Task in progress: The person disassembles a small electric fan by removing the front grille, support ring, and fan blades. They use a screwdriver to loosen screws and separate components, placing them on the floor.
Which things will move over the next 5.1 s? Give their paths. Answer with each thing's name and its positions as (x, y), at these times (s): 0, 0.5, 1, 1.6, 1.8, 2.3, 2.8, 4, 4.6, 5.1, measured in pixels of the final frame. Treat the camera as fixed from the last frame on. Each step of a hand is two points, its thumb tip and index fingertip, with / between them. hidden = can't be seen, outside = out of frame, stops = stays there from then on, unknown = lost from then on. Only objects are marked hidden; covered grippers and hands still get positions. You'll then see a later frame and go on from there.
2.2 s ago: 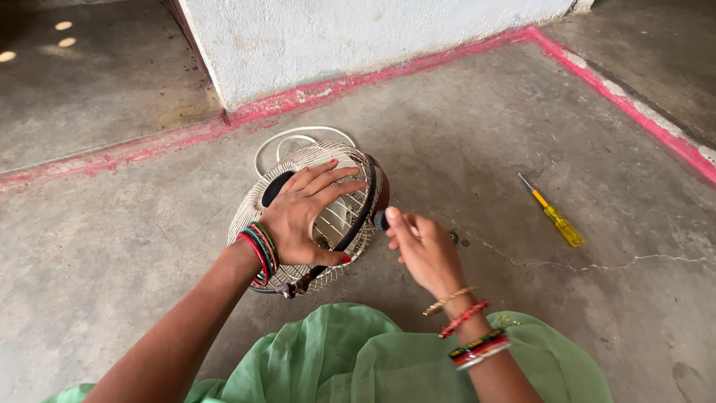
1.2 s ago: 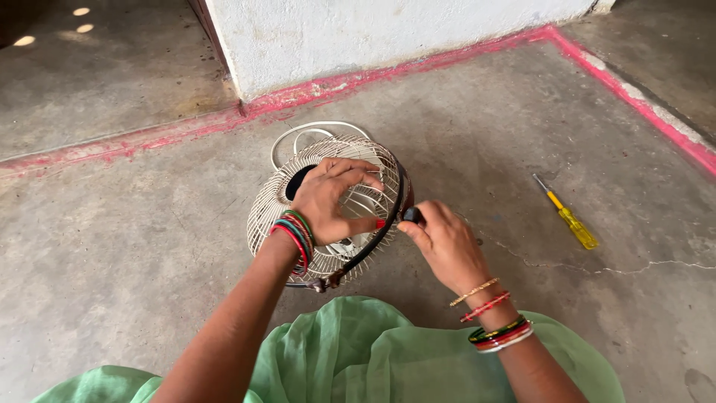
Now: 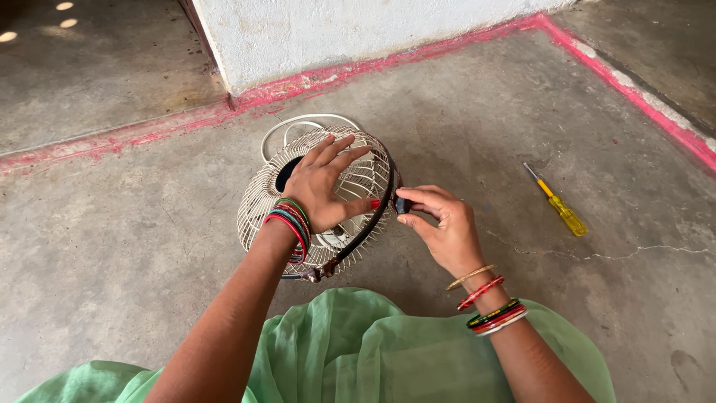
black plastic knob: (403, 205) (401, 205) (402, 205) (403, 202) (402, 205) (407, 206) (418, 212) (421, 213) (415, 215) (412, 211)
curved brown metal bracket: (398, 181) (398, 182) (397, 182) (399, 180) (398, 181) (400, 182) hidden hidden (409, 194) (406, 191)
left hand: (376, 208)/(366, 147) (375, 207)/(364, 146) (374, 209)/(364, 146) (376, 208)/(365, 145) (376, 208)/(365, 145) (381, 207)/(370, 145) (394, 210)/(387, 150) (396, 214)/(395, 161) (388, 213)/(388, 162) (381, 215)/(381, 162)
right hand: (400, 217)/(398, 192) (402, 216)/(401, 193) (402, 217)/(404, 193) (402, 217)/(405, 193) (400, 219)/(395, 188) (404, 218)/(402, 193) (413, 221)/(413, 202) stops

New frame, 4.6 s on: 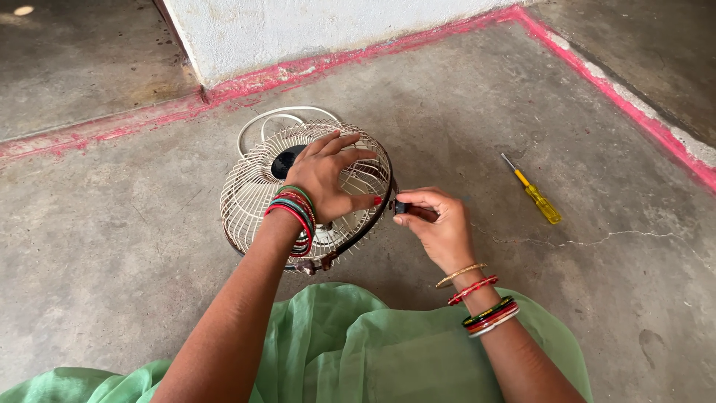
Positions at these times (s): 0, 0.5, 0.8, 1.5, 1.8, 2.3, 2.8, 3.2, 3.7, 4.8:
black plastic knob: (401, 207) (398, 203) (394, 203) (389, 202) (389, 201) (390, 197) (388, 250) (388, 250) (343, 293) (459, 198)
curved brown metal bracket: (395, 186) (390, 183) (387, 182) (382, 175) (382, 175) (382, 173) (383, 171) (383, 172) (379, 177) (390, 169)
left hand: (374, 205)/(373, 154) (366, 207)/(366, 154) (362, 208)/(361, 154) (354, 205)/(354, 154) stops
right hand: (398, 215)/(398, 197) (396, 215)/(399, 197) (392, 213)/(399, 183) (394, 206)/(397, 189) (390, 213)/(389, 189) (392, 205)/(394, 190) (391, 209)/(393, 193) (394, 214)/(392, 208) (347, 295)/(346, 276) (451, 200)/(459, 193)

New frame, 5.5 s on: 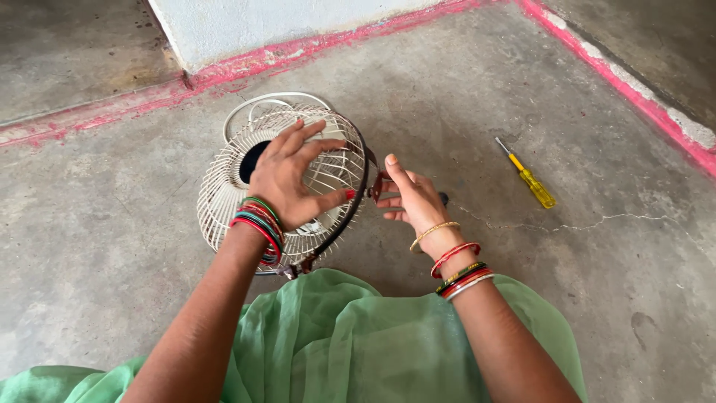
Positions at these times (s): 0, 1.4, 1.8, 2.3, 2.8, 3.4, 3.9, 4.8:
small electric fan with white wire grille: (283, 190) (264, 193) (261, 196) (261, 197) (262, 198) (275, 196) (274, 193) (273, 205)
curved brown metal bracket: (373, 160) (355, 155) (359, 188) (358, 201) stops
small metal washer: hidden (341, 202) (343, 200) (345, 203) (378, 189) hidden hidden (433, 210)
left hand: (345, 199)/(340, 144) (302, 211)/(297, 155) (306, 211)/(300, 156) (309, 213)/(301, 158) (309, 214)/(303, 158) (313, 211)/(305, 155) (315, 213)/(308, 158) (222, 201)/(189, 175)
right hand: (395, 162)/(382, 180) (374, 207)/(375, 182) (369, 218)/(371, 208) (341, 211)/(347, 195) (377, 195)/(377, 181) (441, 213)/(446, 204) (428, 196)/(430, 190) (334, 220)/(354, 179)

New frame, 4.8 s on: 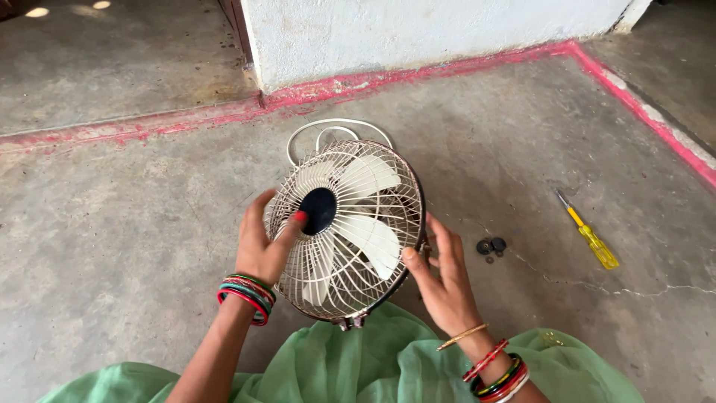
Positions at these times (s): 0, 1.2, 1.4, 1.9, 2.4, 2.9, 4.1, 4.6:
small electric fan with white wire grille: (347, 232) (358, 244) (359, 245) (348, 253) (344, 246) (349, 249) (339, 224) (338, 206)
curved brown metal bracket: (427, 242) (440, 297) (444, 285) (445, 122) (486, 151) (477, 148) stops
left hand: (298, 222)/(269, 193) (269, 214)/(273, 222) (271, 216)/(271, 223) (274, 215)/(275, 215) (270, 216)/(273, 214) (276, 212)/(277, 213) (347, 249)/(308, 185) (372, 284)/(370, 200)
right hand: (410, 255)/(429, 216) (432, 248)/(441, 226) (425, 226)/(426, 219) (477, 181)/(473, 187) (510, 194)/(498, 208) (489, 210)/(497, 208) (385, 242)/(417, 190) (400, 179)/(402, 147)

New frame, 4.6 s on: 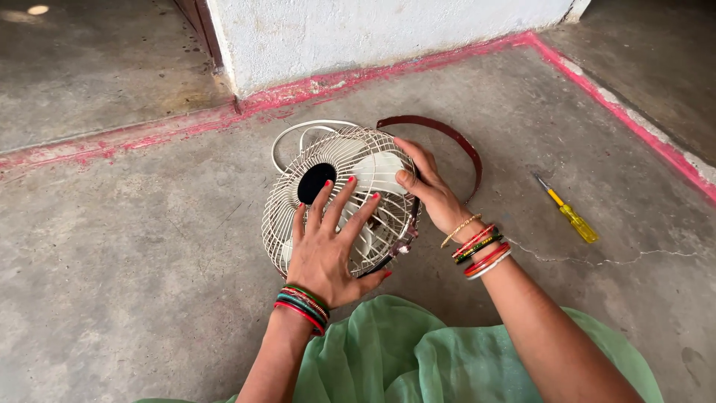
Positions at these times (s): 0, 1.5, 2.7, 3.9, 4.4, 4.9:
small electric fan with white wire grille: (341, 205) (374, 176) (404, 182) (374, 184) (372, 186) (369, 187)
yellow screwdriver: (566, 209) (566, 209) (572, 210) (492, 205) (488, 201) (481, 196)
left hand: (384, 281)/(377, 196) (411, 218)/(426, 137) (467, 184)/(444, 119) (450, 177)/(399, 118) (449, 177)/(401, 123) (446, 180)/(407, 123)
right hand: (402, 173)/(398, 141) (404, 214)/(383, 218) (554, 222)/(588, 215) (495, 201)/(471, 205) (487, 190)/(466, 198) (483, 186)/(461, 193)

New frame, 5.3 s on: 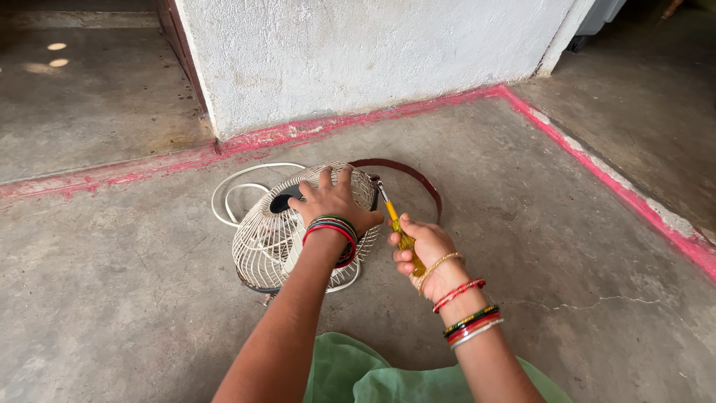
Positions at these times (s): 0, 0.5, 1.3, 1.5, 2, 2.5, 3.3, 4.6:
yellow screwdriver: (402, 229) (397, 220) (402, 216) (403, 219) (401, 231) (401, 218) (410, 234) (397, 216)
right hand: (405, 214)/(396, 227) (402, 217)/(397, 220) (413, 230)/(405, 199) (404, 216)/(399, 217) (403, 208)/(387, 215) (410, 227)/(405, 199) (410, 212)/(390, 221) (399, 226)/(404, 204)

